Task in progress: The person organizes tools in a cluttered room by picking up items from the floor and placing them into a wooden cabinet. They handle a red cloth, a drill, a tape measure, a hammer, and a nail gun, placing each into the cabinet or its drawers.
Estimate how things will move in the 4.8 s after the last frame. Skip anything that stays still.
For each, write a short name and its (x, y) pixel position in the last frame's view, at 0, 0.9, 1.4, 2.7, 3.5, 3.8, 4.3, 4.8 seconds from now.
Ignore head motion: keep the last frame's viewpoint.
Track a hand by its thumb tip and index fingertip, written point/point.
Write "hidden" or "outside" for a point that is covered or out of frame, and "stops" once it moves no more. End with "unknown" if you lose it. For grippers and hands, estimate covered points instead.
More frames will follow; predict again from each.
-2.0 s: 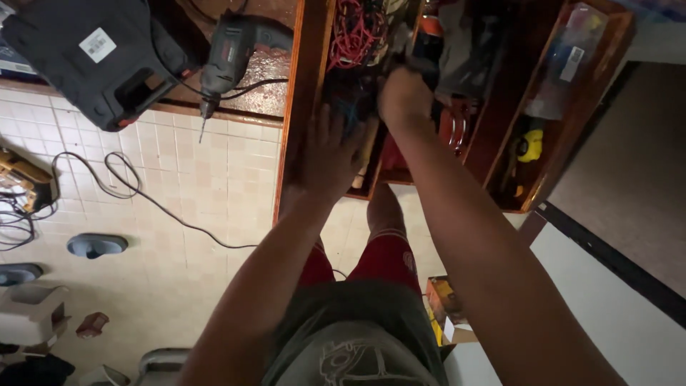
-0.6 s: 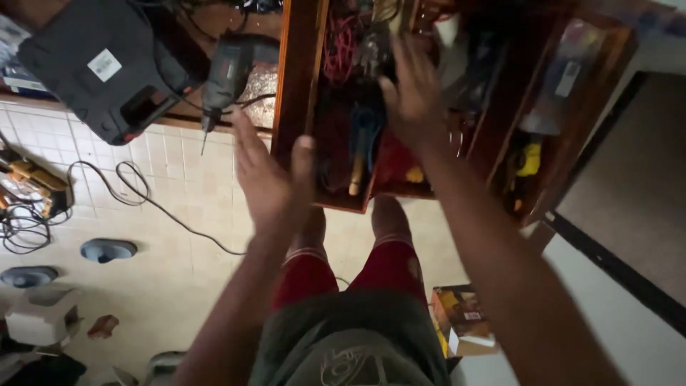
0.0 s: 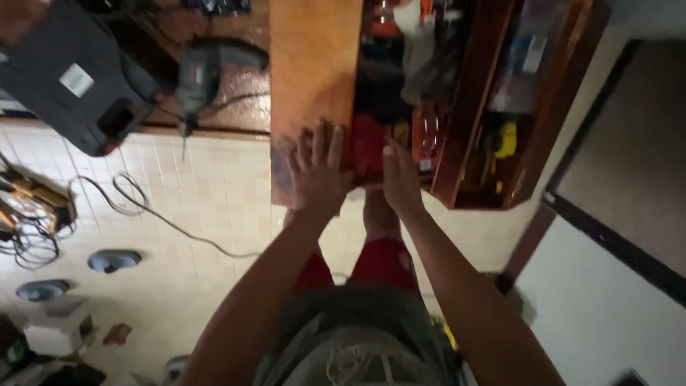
wooden-handled hammer: (307, 114) (306, 105) (306, 102) (306, 205) (268, 193) (287, 159) (285, 153) (276, 133)
light wooden toolbox lid: (313, 91) (258, 129) stops
left hand: (350, 174)/(336, 126) (325, 200)/(323, 182) (327, 154)/(309, 129) (329, 131)/(321, 125) (368, 162)/(334, 144) (326, 221)/(325, 218) (325, 171)/(304, 152) (308, 174)/(297, 164)
right hand: (386, 146)/(385, 133) (320, 28)/(330, 27) (320, 50)/(334, 43) (428, 196)/(405, 159) (333, 191)/(322, 158) (319, 191)/(312, 165) (336, 136)/(327, 114) (337, 124)/(323, 107)

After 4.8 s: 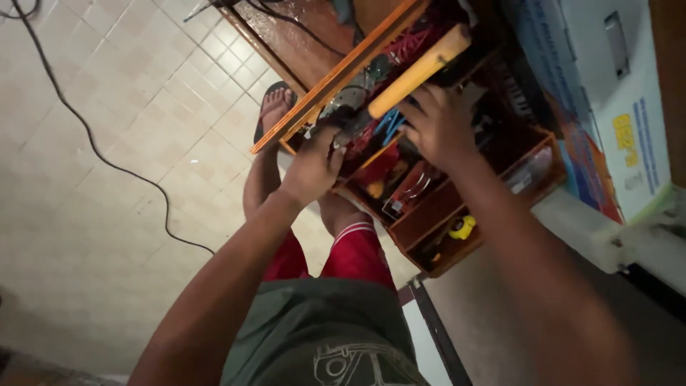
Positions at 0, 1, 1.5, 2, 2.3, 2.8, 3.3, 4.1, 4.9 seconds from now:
wooden-handled hammer: (391, 96) (391, 125) (397, 123) (405, 106) (406, 115) (399, 116) (396, 105) (394, 108) hidden
light wooden toolbox lid: (341, 73) (341, 73) (341, 73) (341, 73) (341, 73) (341, 73) (341, 73) (341, 73) (400, 83)
coiled blue wire: (390, 122) (367, 99) (400, 101) (400, 101) (400, 101) (400, 101) (400, 101) (400, 101) hidden
left hand: (346, 149)/(340, 132) (339, 175)/(341, 171) (344, 170)/(349, 166) (349, 156)/(352, 163) (353, 171)/(358, 161) (367, 186)/(357, 158) (367, 173)/(348, 137) (340, 168)/(337, 139) (383, 204)/(375, 157)
right hand: (397, 129)/(398, 107) (380, 88)/(385, 70) (451, 3)/(442, 17) (412, 100)/(429, 74) (407, 111)/(425, 86) (394, 125)/(410, 87) (407, 108)/(428, 76) (395, 108)/(421, 78) (412, 219)/(410, 216)

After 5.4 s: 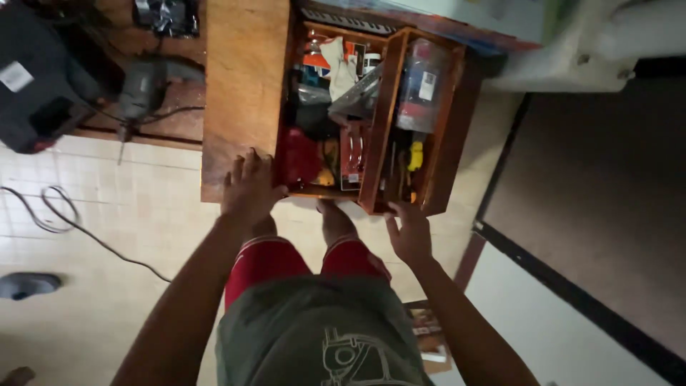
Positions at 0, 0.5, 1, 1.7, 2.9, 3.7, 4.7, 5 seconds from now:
light wooden toolbox lid: (244, 96) (230, 95) stops
left hand: (287, 191)/(264, 156) (290, 257)/(272, 233) (238, 313)/(212, 291) outside outside outside outside outside
right hand: (384, 213)/(387, 201) (404, 217)/(411, 197) (332, 238)/(325, 209) outside outside outside outside outside

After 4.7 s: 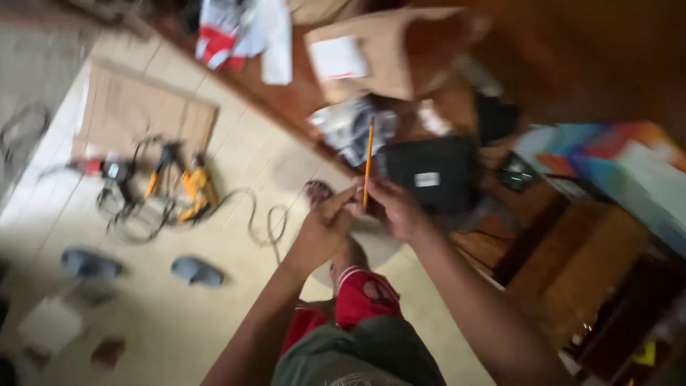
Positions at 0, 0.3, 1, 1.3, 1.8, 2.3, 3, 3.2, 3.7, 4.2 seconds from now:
yellow pencil: (368, 163) (484, 272) outside (618, 344) (654, 355) hidden hidden hidden hidden hidden
left hand: (354, 212)/(359, 184) (470, 334)/(468, 304) outside outside outside outside outside outside (165, 371)/(149, 357) (145, 234)/(132, 229)
right hand: (364, 181)/(355, 181) (472, 291)/(458, 286) outside (612, 358)/(607, 353) (645, 370)/(630, 364) outside outside outside (182, 339)/(138, 320) (140, 234)/(117, 211)

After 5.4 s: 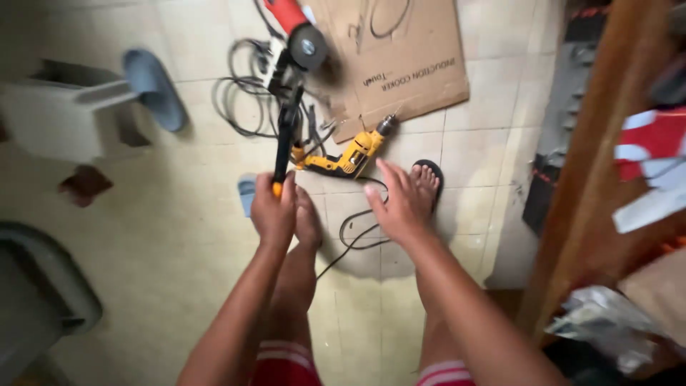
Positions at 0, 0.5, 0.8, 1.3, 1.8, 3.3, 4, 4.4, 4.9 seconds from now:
black and orange rivet gun: (286, 139) outside hidden outside outside outside outside outside outside
left hand: (291, 177)/(281, 181) outside unknown
right hand: (367, 190)/(377, 158) outside outside outside outside outside outside outside outside

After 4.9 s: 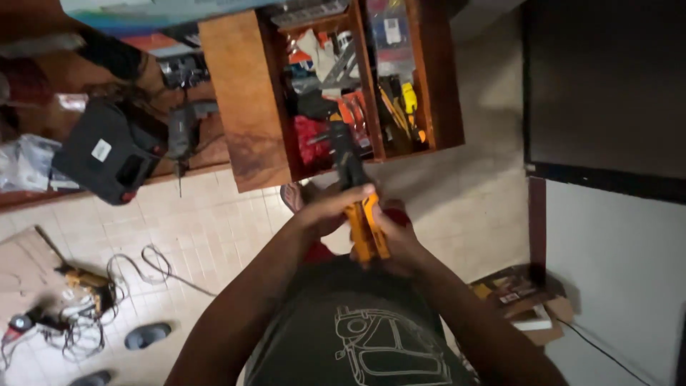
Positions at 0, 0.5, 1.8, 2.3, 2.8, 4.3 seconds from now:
dark wooden toolbox lid: (441, 70) (441, 70) (436, 71) (443, 56) (455, 56) (439, 64)
black and orange rivet gun: (356, 191) (366, 129) (400, 124) (400, 124) (400, 124) (398, 114)
left hand: (377, 188)/(372, 189) (343, 187)/(338, 188) (405, 110)/(399, 68) (394, 88)/(398, 68) (389, 74)/(376, 62) (389, 54)/(380, 61)
right hand: (372, 210)/(361, 223) (366, 154)/(382, 145) (444, 103)/(448, 112) (450, 112)/(465, 114) (471, 108)/(491, 94) (400, 118)/(408, 103)

